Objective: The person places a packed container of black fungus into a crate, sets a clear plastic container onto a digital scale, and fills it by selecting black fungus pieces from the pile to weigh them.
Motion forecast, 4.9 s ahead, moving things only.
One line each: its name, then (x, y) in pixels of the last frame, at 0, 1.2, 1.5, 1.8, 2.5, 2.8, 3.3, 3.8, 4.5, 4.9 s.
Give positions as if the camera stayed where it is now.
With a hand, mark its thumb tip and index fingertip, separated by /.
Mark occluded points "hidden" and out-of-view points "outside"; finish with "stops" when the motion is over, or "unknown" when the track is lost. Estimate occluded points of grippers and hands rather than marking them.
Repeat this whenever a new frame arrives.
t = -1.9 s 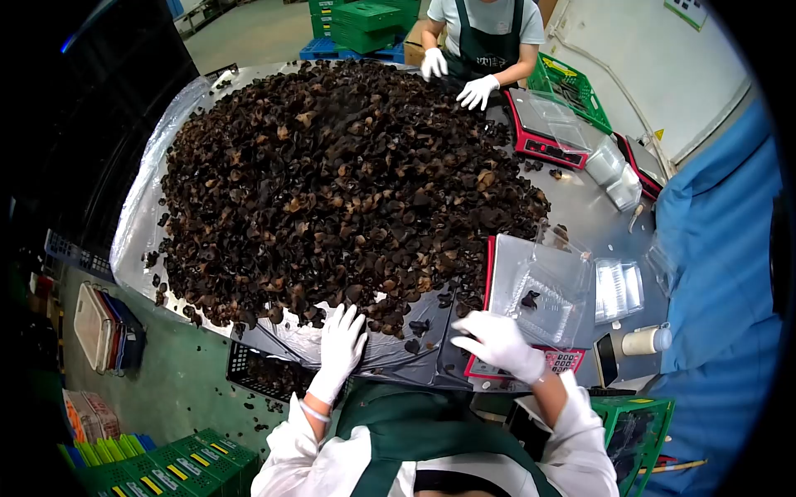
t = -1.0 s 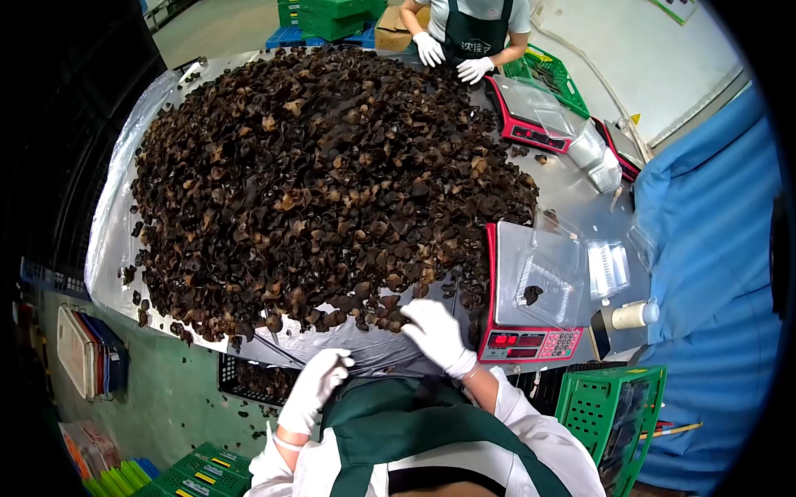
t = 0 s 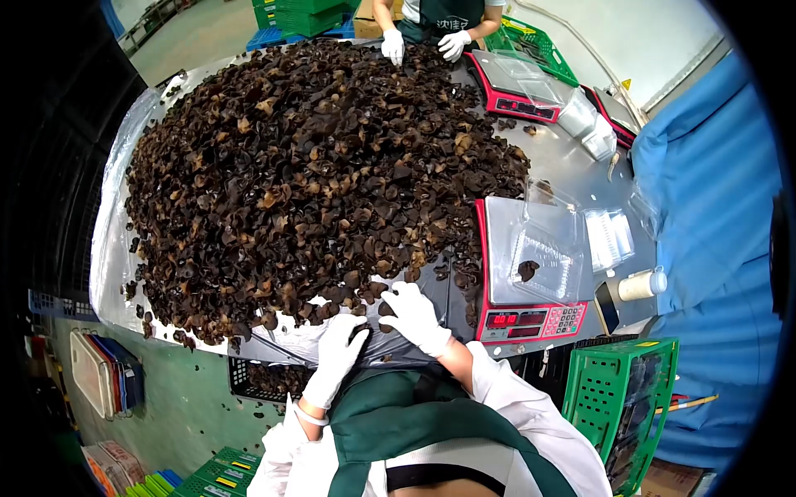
small bunch of black fungus: hidden (401, 312) (403, 321) (528, 269) (539, 273) stops
left hand: (367, 334)/(365, 323) (381, 337)/(378, 331) (395, 332)/(392, 307) (394, 352)/(396, 337) (325, 335)/(317, 316) (343, 329)/(340, 314) (358, 323)/(346, 301) (358, 349)/(336, 319) (345, 341)/(338, 331) (359, 353)/(339, 321)
right hand: (385, 313)/(387, 296) (395, 317)/(393, 296) (404, 302)/(386, 304) (540, 256)/(528, 246) (347, 276)/(335, 232) (363, 307)/(346, 299) (375, 310)/(366, 274) (416, 316)/(418, 290) (393, 338)/(388, 323) (380, 295)/(378, 287)

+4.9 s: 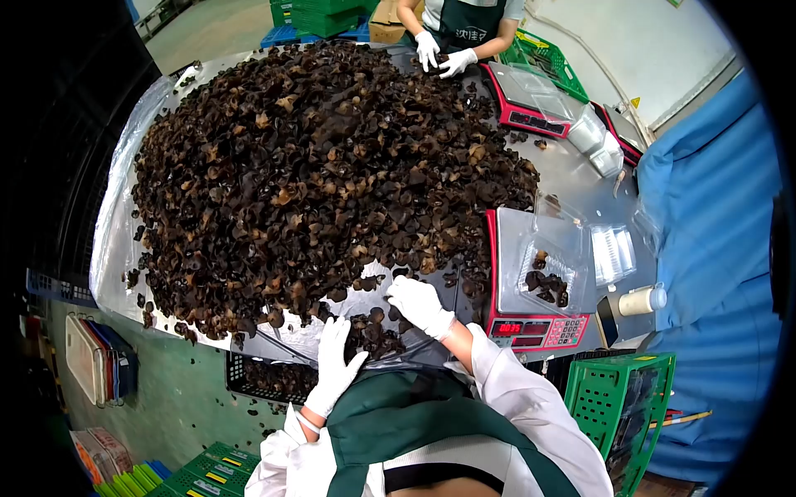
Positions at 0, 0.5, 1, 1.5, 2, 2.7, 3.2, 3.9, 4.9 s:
handful of black fungus: (373, 333) (373, 333) (373, 333) (367, 334) (378, 318) (515, 275) (588, 272) hidden hidden
left hand: (365, 355)/(347, 322) (360, 352)/(347, 324) (361, 352)/(347, 323) (364, 357)/(354, 329) (328, 312)/(333, 303) (461, 245)/(483, 240) (571, 260)/(571, 246) (285, 335)/(287, 335) (329, 330)/(358, 331)
right hand: (390, 299)/(389, 291) (424, 297)/(425, 282) (384, 332)/(382, 302) (372, 355)/(361, 321) (412, 290)/(394, 285) (554, 265)/(536, 253) (597, 258)/(583, 251) (586, 276)/(584, 270) (355, 354)/(344, 335)

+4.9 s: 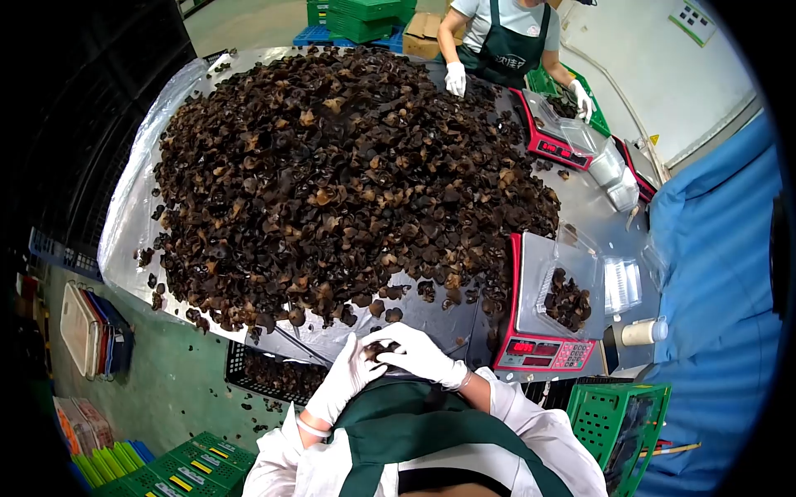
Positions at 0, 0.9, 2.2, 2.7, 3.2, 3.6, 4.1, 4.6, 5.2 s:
handful of black fungus: hidden hidden (427, 333) (427, 333) (427, 333) (378, 338) (348, 330) (452, 317) (612, 302)
left hand: (354, 334)/(382, 337) (348, 291)/(346, 285) (367, 335)/(362, 330) (409, 358)/(408, 329) (386, 353)/(388, 339) (376, 352)/(377, 338) (326, 329)/(346, 327) (391, 303)/(411, 295) (565, 277)/(568, 276)
right hand: (381, 359)/(372, 340) (419, 277)/(407, 256) (466, 299)/(466, 296) (448, 347)/(453, 328) (446, 344)/(441, 331) (418, 341)/(414, 332) (380, 325)/(371, 317) (472, 306)/(457, 286) (625, 303)/(616, 291)

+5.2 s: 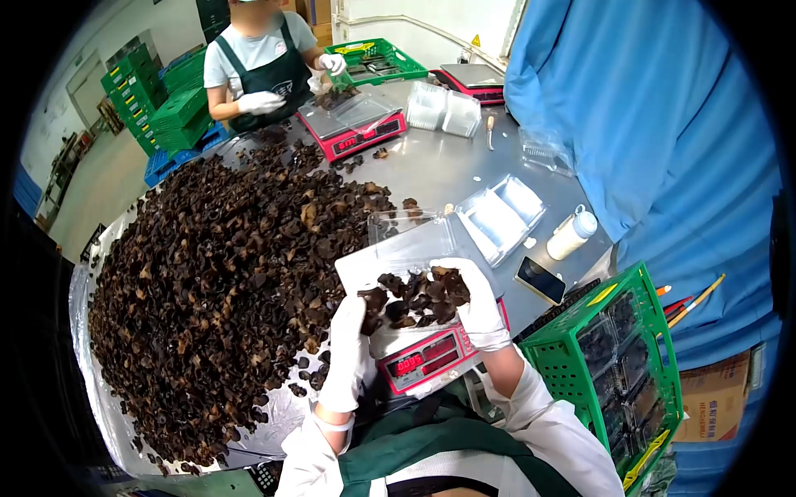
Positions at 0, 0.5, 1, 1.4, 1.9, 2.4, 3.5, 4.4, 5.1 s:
small bunch of black fungus: hidden hidden hidden hidden (279, 415) (277, 418) (262, 432) (277, 445) (267, 409)
left hand: (358, 301)/(369, 292) (349, 306)/(360, 293) (282, 408)/(282, 403) (323, 386)/(312, 372) (280, 416)/(271, 404) (266, 406)/(267, 405) (251, 429)/(257, 418) (268, 440)/(280, 432) (241, 407)/(263, 390)
right hand: (457, 274)/(440, 267) (497, 259)/(478, 261) (463, 395)/(465, 384) (370, 396)/(369, 387) (334, 372)/(325, 364) (327, 358)/(329, 349) (266, 351)/(266, 346) (280, 360)/(272, 350) (300, 368)/(289, 363)

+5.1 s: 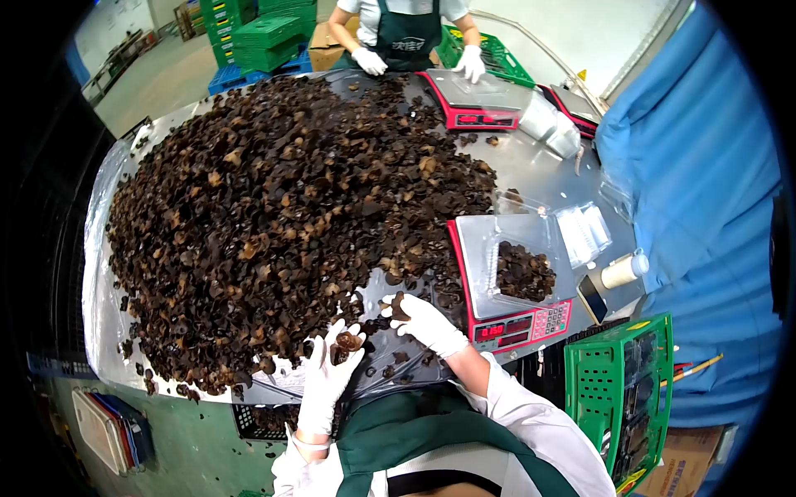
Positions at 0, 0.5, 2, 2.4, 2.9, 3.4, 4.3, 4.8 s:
small bunch of black fungus: (345, 344) (466, 278) hidden hidden hidden hidden hidden hidden
left hand: (315, 335)/(342, 323) (459, 278)/(461, 255) (384, 327)/(375, 317) (382, 319)/(382, 313) (271, 409)/(261, 404) (358, 327)/(347, 325) (517, 283)/(521, 258) (485, 291)/(479, 279)
right hand: (397, 309)/(382, 300) (533, 296)/(528, 282) (567, 258)/(567, 244) (578, 276)/(576, 265) (580, 273)/(576, 264) (574, 271)/(570, 262) (582, 288)/(582, 276) (568, 260)/(572, 242)

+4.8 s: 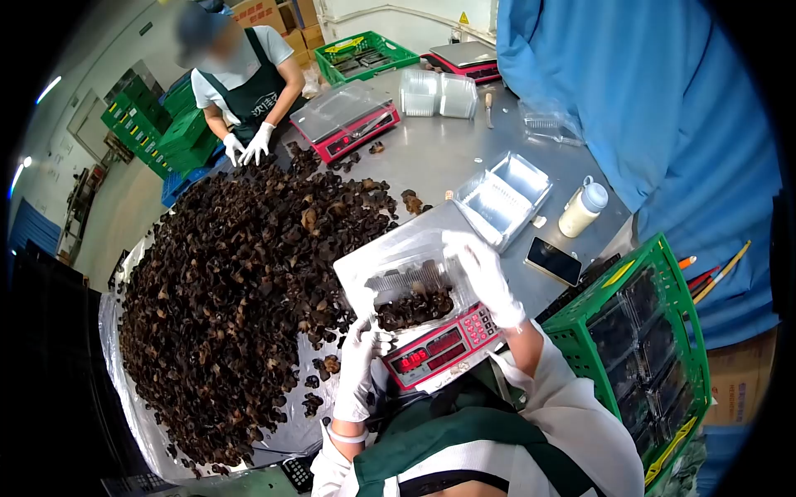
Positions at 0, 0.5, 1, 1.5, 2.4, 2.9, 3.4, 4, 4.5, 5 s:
clear plastic clamshell container: (410, 292) (410, 296) (413, 359) (549, 334) (632, 327) hidden hidden hidden hidden hidden
clear plastic clamshell container: hidden hidden hidden hidden hidden (503, 193) (427, 286) (385, 301) stops
few black fungus pieces: hidden hidden hidden hidden hidden hidden hidden hidden (259, 440) (289, 401)
left hand: (373, 331)/(371, 316) (378, 337)/(374, 335) (353, 347)/(352, 342) (454, 319)/(452, 296) (480, 342)/(485, 332) (355, 420)/(351, 409) (287, 436)/(284, 431) (306, 405)/(299, 403) (252, 436)/(253, 432) (277, 414)/(270, 396)
right hand: (449, 262)/(450, 236) (458, 304)/(457, 312) (453, 337)/(444, 303) (590, 359)/(623, 313) (614, 250)/(612, 239) (495, 216)/(499, 211) (449, 308)/(457, 303) (318, 372)/(316, 352) (295, 402)/(285, 384) (301, 388)/(296, 384)

